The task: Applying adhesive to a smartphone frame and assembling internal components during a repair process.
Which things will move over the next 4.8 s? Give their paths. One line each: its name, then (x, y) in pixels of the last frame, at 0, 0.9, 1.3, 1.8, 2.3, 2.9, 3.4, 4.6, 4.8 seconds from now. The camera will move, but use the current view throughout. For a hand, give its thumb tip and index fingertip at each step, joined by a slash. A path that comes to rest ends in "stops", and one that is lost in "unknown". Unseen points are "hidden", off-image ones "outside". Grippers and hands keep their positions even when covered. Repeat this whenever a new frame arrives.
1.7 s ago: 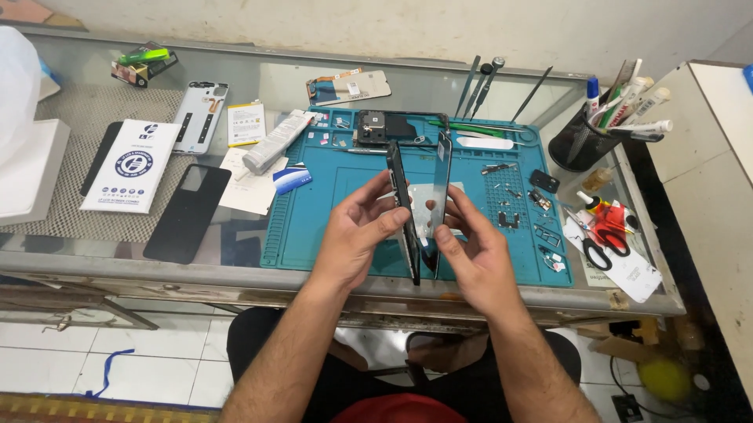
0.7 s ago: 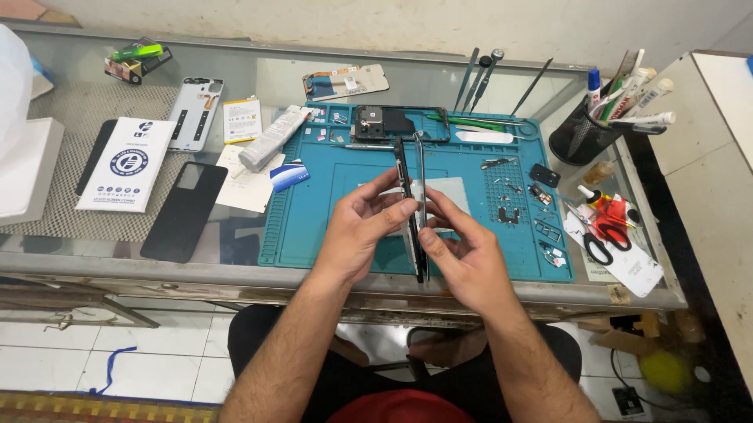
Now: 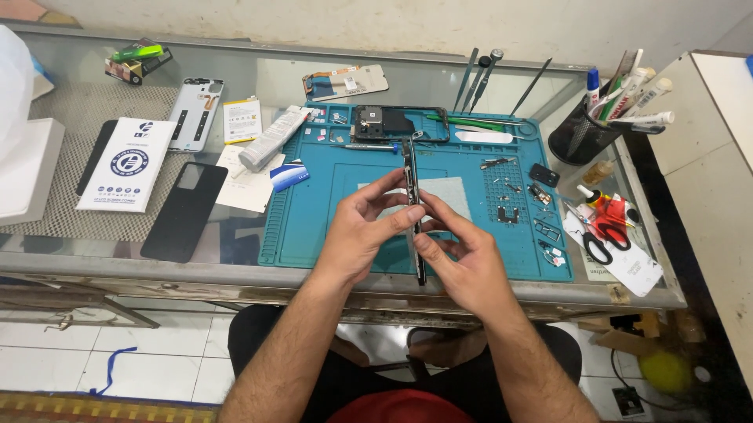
smartphone frame with exposed internals: (413, 209) (414, 211) (413, 211) (391, 210) (388, 210) (392, 209) (398, 215) hidden hidden
black phone screen with LF logo: (418, 208) (417, 211) (417, 211) (398, 202) (395, 202) (399, 204) (402, 211) (421, 278) (422, 278)
left hand: (423, 213)/(404, 174) (423, 212)/(405, 174) (423, 213)/(406, 175) (379, 176)/(403, 173) (368, 173)/(409, 177) (366, 173)/(419, 183) (376, 182)/(416, 177) (400, 268)/(455, 267) (397, 268)/(454, 266)
right hand: (412, 237)/(420, 193) (412, 241)/(421, 198) (414, 244)/(421, 201) (396, 270)/(412, 219) (409, 262)/(409, 237) (413, 260)/(417, 240) (392, 279)/(412, 231) (432, 235)/(434, 216) (431, 231)/(431, 212)

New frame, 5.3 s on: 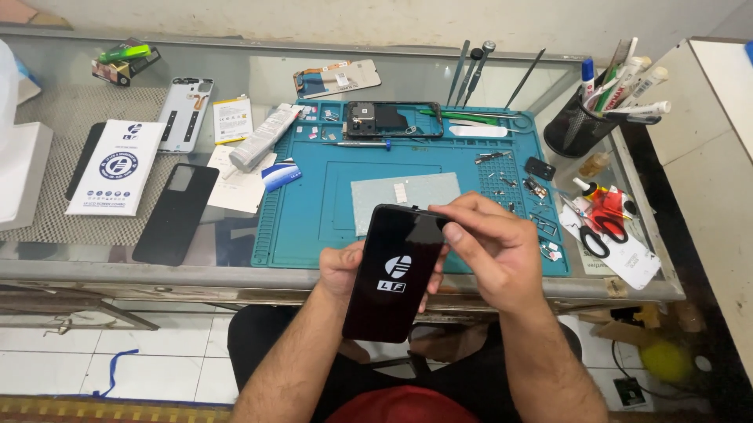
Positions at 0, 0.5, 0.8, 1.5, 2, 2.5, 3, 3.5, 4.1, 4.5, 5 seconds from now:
black phone screen with LF logo: (394, 274) (391, 268) (386, 269) (397, 263) (396, 265) (390, 259) (399, 269) (402, 277) (402, 281) (404, 290) (407, 274)
left hand: (359, 252)/(432, 242) (361, 230)/(436, 238) (359, 226)/(439, 242) (367, 247)/(420, 225) (363, 243)/(419, 223) (353, 232)/(411, 220) (365, 247)/(415, 236) (379, 268)/(421, 243) (374, 281)/(418, 245) (378, 297)/(421, 257) (385, 270)/(417, 245)
right hand: (445, 231)/(430, 212) (439, 225)/(433, 211) (452, 227)/(440, 205) (439, 234)/(451, 198) (455, 217)/(466, 206) (460, 249)/(452, 233) (448, 226)/(445, 207) (438, 226)/(440, 219) (435, 232)/(431, 231) (441, 245)/(435, 249) (442, 226)/(464, 197)

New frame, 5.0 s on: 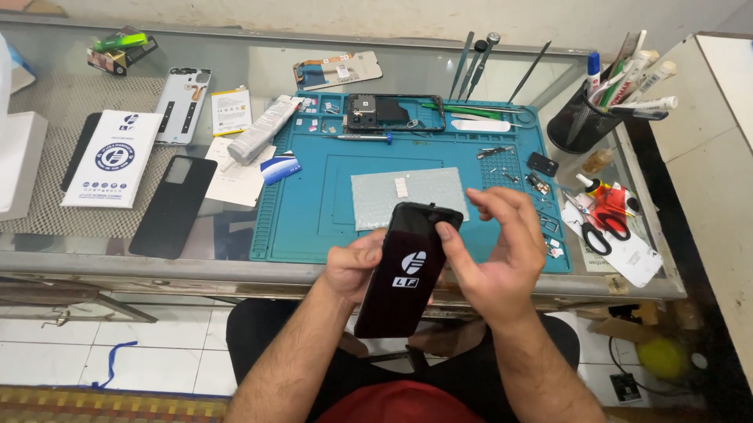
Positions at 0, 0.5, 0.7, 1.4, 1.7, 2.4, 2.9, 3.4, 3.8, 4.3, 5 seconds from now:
smartphone frame with exposed internals: hidden hidden hidden (425, 199) (428, 190) (432, 215) (432, 173) (408, 150) (403, 149) (408, 153) (418, 151)
black phone screen with LF logo: (408, 270) (410, 258) (412, 250) hidden hidden hidden hidden hidden hidden hidden hidden
left hand: (386, 266)/(419, 241) (386, 248)/(413, 234) (392, 236)/(425, 224) (428, 192)/(392, 166) (416, 196)/(410, 175) (422, 215)/(426, 191) (416, 158)/(420, 143) (398, 138)/(399, 116) (392, 131)/(397, 116) (401, 136)/(409, 118) (409, 137)/(417, 104)
right hand: (444, 222)/(468, 192) (419, 252)/(436, 203) (429, 254)/(431, 202) (437, 235)/(441, 196) (449, 224)/(449, 186) (441, 205)/(449, 177) (426, 158)/(433, 124) (415, 132)/(421, 107) (408, 152)/(427, 109) (415, 146)/(434, 105) (416, 133)/(435, 93)

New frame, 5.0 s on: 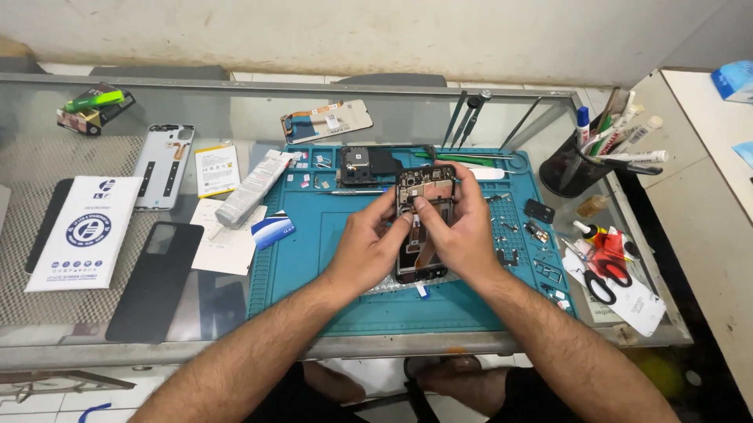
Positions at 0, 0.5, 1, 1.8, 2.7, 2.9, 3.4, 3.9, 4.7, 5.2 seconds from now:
smartphone frame with exposed internals: (424, 221) (419, 226) (418, 227) (419, 219) (411, 205) (412, 204) (413, 206) (414, 206) (417, 205) (420, 208)
left hand: (416, 212)/(421, 175) (408, 209)/(412, 181) (406, 212)/(415, 204) (412, 219)/(414, 190) (401, 234)/(397, 171) (401, 235)/(398, 173) (405, 233)/(397, 174) (406, 232)/(394, 173) (408, 238)/(396, 173) (409, 240)/(398, 176)
right hand: (420, 201)/(437, 160) (414, 207)/(432, 162) (415, 214)/(435, 169) (422, 201)/(437, 168) (406, 234)/(423, 168) (407, 233)/(424, 169) (410, 233)/(424, 170) (410, 235)/(425, 171) (412, 233)/(427, 172) (411, 229)/(425, 180)

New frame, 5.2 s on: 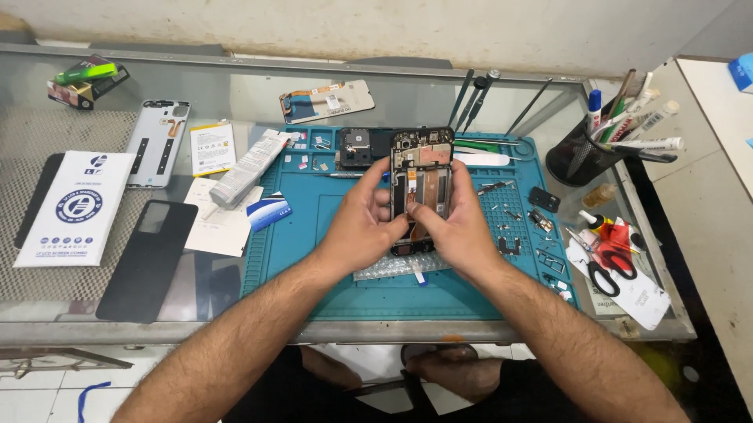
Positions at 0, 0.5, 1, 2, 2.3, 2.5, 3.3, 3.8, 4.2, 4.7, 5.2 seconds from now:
smartphone frame with exposed internals: (420, 190) (423, 193) (429, 196) (431, 197) (431, 198) (430, 197) (405, 179) (395, 171) (390, 161) stops
left hand: (407, 224)/(398, 157) (408, 227)/(405, 159) (411, 229)/(410, 162) (412, 230)/(416, 167) (412, 230)/(415, 168) (411, 224)/(414, 167) (395, 198)/(390, 166) (391, 186)/(378, 161) (388, 181)/(377, 162) stops
right hand: (410, 212)/(426, 162) (410, 203)/(422, 173) (418, 188)/(427, 176) (425, 183)/(430, 174) (424, 181)/(429, 175) (421, 183)/(427, 177) (421, 182)/(429, 169) (434, 181)/(424, 176) (408, 195)/(421, 175) (408, 199)/(417, 179) (408, 199)/(415, 178)

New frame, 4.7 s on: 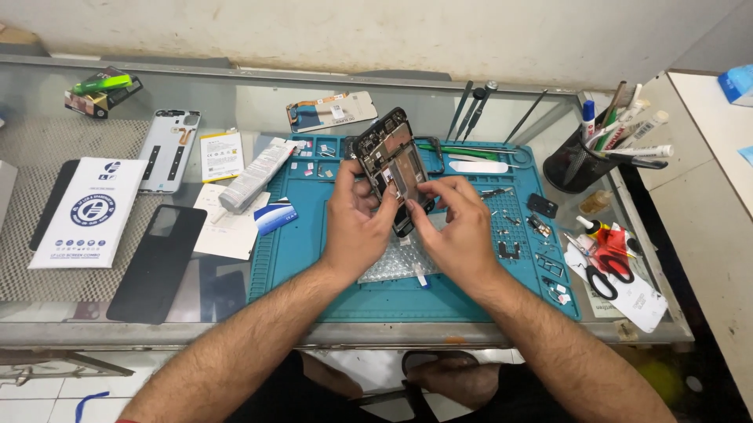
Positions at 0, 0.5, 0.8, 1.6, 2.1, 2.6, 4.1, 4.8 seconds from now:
smartphone frame with exposed internals: (393, 169) (390, 169) (396, 172) (400, 176) (402, 177) (407, 181) (407, 182) (386, 170)
left hand: (393, 185)/(380, 166) (394, 185)/(378, 167) (398, 187)/(383, 171) (403, 192)/(389, 177) (403, 194)/(392, 180) (404, 195)/(393, 183) (406, 198)/(397, 182) (384, 179)/(372, 149)
right hand: (411, 204)/(420, 185) (411, 204)/(418, 184) (417, 205)/(422, 173) (418, 209)/(421, 170) (420, 212)/(425, 164) (420, 216)/(419, 180) (416, 198)/(423, 181) (427, 197)/(429, 183)

